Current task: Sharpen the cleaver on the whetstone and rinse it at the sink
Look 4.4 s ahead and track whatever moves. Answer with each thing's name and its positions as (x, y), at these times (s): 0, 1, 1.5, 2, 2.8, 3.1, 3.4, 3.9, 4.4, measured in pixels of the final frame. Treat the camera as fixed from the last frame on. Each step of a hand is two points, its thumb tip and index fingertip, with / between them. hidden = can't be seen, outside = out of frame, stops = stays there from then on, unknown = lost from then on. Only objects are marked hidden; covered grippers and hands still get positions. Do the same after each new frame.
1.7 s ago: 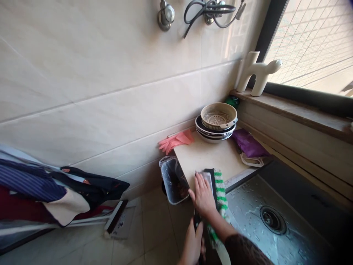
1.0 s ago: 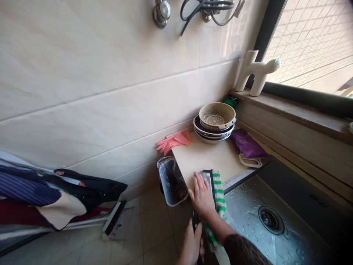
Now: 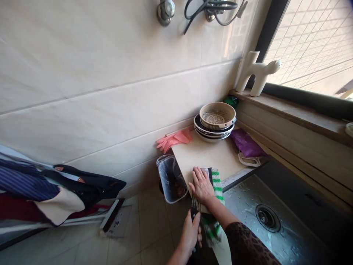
steel cleaver with black handle: (199, 193) (200, 200) (198, 200) (235, 209) (222, 204) (222, 196) (222, 195) (222, 200) (222, 211)
left hand: (201, 211)/(198, 212) (200, 218)/(196, 218) (197, 217)/(192, 212) outside (230, 198)/(220, 179) (229, 192)/(219, 173) (230, 192)/(220, 173) (230, 195)/(220, 175) (231, 197)/(219, 177)
right hand: (189, 184)/(192, 172) (190, 188)/(191, 177) (195, 182)/(197, 171) (237, 217)/(233, 224) (223, 220)/(224, 224) (221, 211)/(224, 217) (220, 210)/(223, 217) (219, 213)/(221, 220) (220, 215)/(221, 221)

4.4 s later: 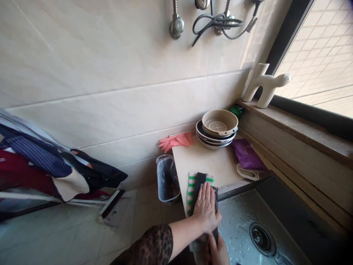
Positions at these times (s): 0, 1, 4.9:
steel cleaver with black handle: (210, 216) (211, 213) (209, 198)

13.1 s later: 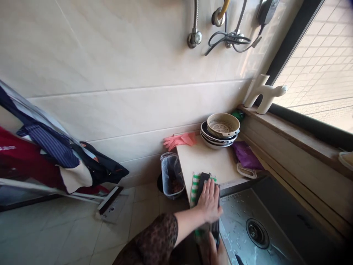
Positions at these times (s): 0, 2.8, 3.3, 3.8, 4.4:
steel cleaver with black handle: (212, 211) hidden hidden (255, 241) (262, 237)
left hand: (223, 204)/(218, 183) (237, 222)/(232, 227) (230, 197)/(223, 206) (245, 249)/(241, 257) outside

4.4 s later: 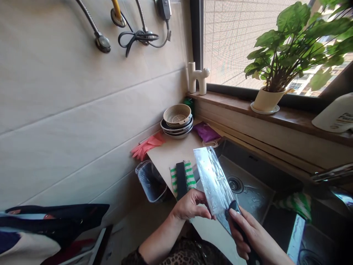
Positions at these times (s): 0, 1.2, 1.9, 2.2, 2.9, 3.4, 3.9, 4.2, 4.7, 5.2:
steel cleaver with black handle: (216, 187) (209, 186) (216, 192) (217, 193) (219, 201) (174, 192) (177, 185) (176, 186) (177, 182) (177, 199)
left hand: (213, 217)/(215, 216) (203, 190)/(202, 189) (207, 194)/(204, 189) (207, 195)/(204, 189) (206, 202)/(206, 196) (173, 198)/(174, 200) (176, 195)/(177, 200) (174, 203)/(179, 210) (177, 207)/(182, 210) (176, 210)/(180, 213)
right hand: (228, 208)/(233, 224) (224, 202)/(207, 191) (237, 197)/(220, 187) (236, 197)/(223, 188) (248, 180)/(237, 181) (207, 176)/(206, 176) (170, 180)/(171, 170) (170, 179)/(171, 168) (168, 183)/(171, 171) (165, 186)/(169, 174)

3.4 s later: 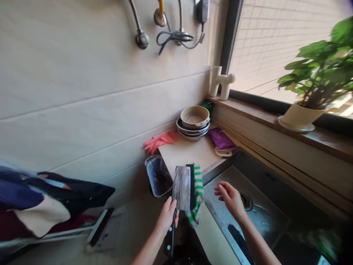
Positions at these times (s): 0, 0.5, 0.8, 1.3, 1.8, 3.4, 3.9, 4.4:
steel cleaver with black handle: (181, 193) (183, 186) (182, 187) (184, 184) (182, 200) hidden hidden (183, 189)
left hand: (179, 198)/(179, 201) (182, 196)/(181, 202) (179, 204)/(182, 212) (181, 208)/(185, 212) (180, 212)/(182, 215) unknown
right hand: (218, 184)/(217, 185) (177, 180)/(180, 169) (177, 179)/(180, 168) (174, 182)/(179, 171) (172, 184)/(177, 173) outside outside (246, 203)/(246, 195)

